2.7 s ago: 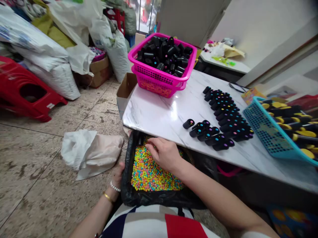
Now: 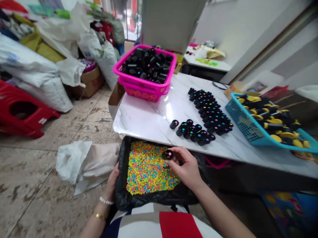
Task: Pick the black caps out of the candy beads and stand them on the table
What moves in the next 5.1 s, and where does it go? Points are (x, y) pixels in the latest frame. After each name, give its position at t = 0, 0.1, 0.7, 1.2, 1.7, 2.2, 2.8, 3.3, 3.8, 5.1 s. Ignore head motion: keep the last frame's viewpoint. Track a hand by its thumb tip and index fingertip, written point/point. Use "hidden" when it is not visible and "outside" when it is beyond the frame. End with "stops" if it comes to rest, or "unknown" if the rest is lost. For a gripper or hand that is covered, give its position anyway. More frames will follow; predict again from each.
black cap: (168, 155) (174, 147) (174, 125) (171, 126) (176, 125) (177, 121) (179, 116) (179, 116) (181, 116) (182, 108)
black cap: (174, 124) (174, 124) (174, 124) (174, 124) (177, 118) (179, 114) (181, 110) (181, 110) (183, 110) (182, 103)
bunch of black caps: (195, 133) (195, 133) (195, 133) (195, 133) (196, 131) (198, 130) (196, 129) (194, 129) (193, 127) (195, 123)
black-lined tray of candy beads: (155, 172) (155, 173) (160, 166) stops
left hand: (119, 167)/(125, 162) (118, 167)/(116, 159) (168, 142)/(155, 121) (178, 139)/(168, 114) (182, 134)/(175, 110) unknown
right hand: (168, 158)/(168, 151) (173, 152)/(175, 145) (178, 145)/(179, 139) (216, 150)/(227, 143) (201, 146)/(219, 128) (193, 139)/(220, 124) (200, 147)/(224, 134) (190, 141)/(206, 133) (188, 135)/(204, 133) (184, 136)/(199, 132)

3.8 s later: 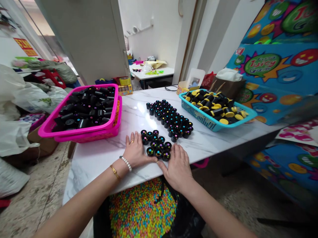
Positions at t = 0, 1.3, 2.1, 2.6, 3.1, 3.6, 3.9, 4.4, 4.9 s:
black cap: (145, 140) (146, 128) (152, 122) hidden hidden hidden hidden hidden hidden
black cap: (144, 134) (143, 124) (150, 118) hidden hidden hidden hidden hidden hidden
bunch of black caps: (159, 147) (160, 142) (160, 143) (160, 143) (160, 143) (160, 141) (160, 141) (161, 141) (163, 139)
left hand: (156, 160)/(140, 133) (151, 132)/(140, 118) (156, 123)/(144, 116) (153, 121)/(146, 116) (148, 133)/(141, 124) (162, 152)/(150, 134) (164, 149)/(152, 132) (160, 156)/(154, 134) (159, 144)/(158, 131)
right hand: (158, 160)/(173, 146) (156, 160)/(169, 146) (156, 161)/(169, 146) (156, 161)/(168, 146) (156, 160)/(169, 146) (162, 162)/(170, 147) (165, 159)/(169, 146) (163, 154)/(166, 149) (162, 150)/(166, 147)

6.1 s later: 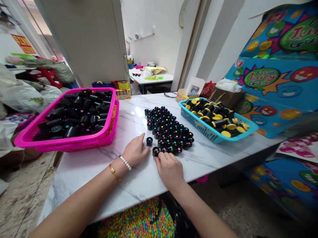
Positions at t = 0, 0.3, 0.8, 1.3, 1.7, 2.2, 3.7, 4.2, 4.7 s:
left hand: (149, 147)/(145, 134) (160, 155)/(147, 135) (150, 134)/(143, 128) (145, 111)/(156, 114) (149, 136)/(142, 127) (159, 150)/(148, 136) (137, 110)/(134, 111) (139, 105)/(140, 107) (140, 114)/(135, 117)
right hand: (156, 157)/(159, 160) (163, 163)/(162, 163) (166, 167)/(164, 166) (165, 166)/(163, 162) stops

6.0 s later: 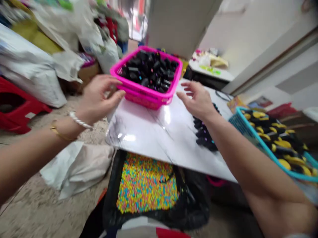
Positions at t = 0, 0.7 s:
black-lined tray of candy beads: (154, 188) (157, 203)
left hand: (124, 94)/(122, 86) (127, 151)/(132, 150)

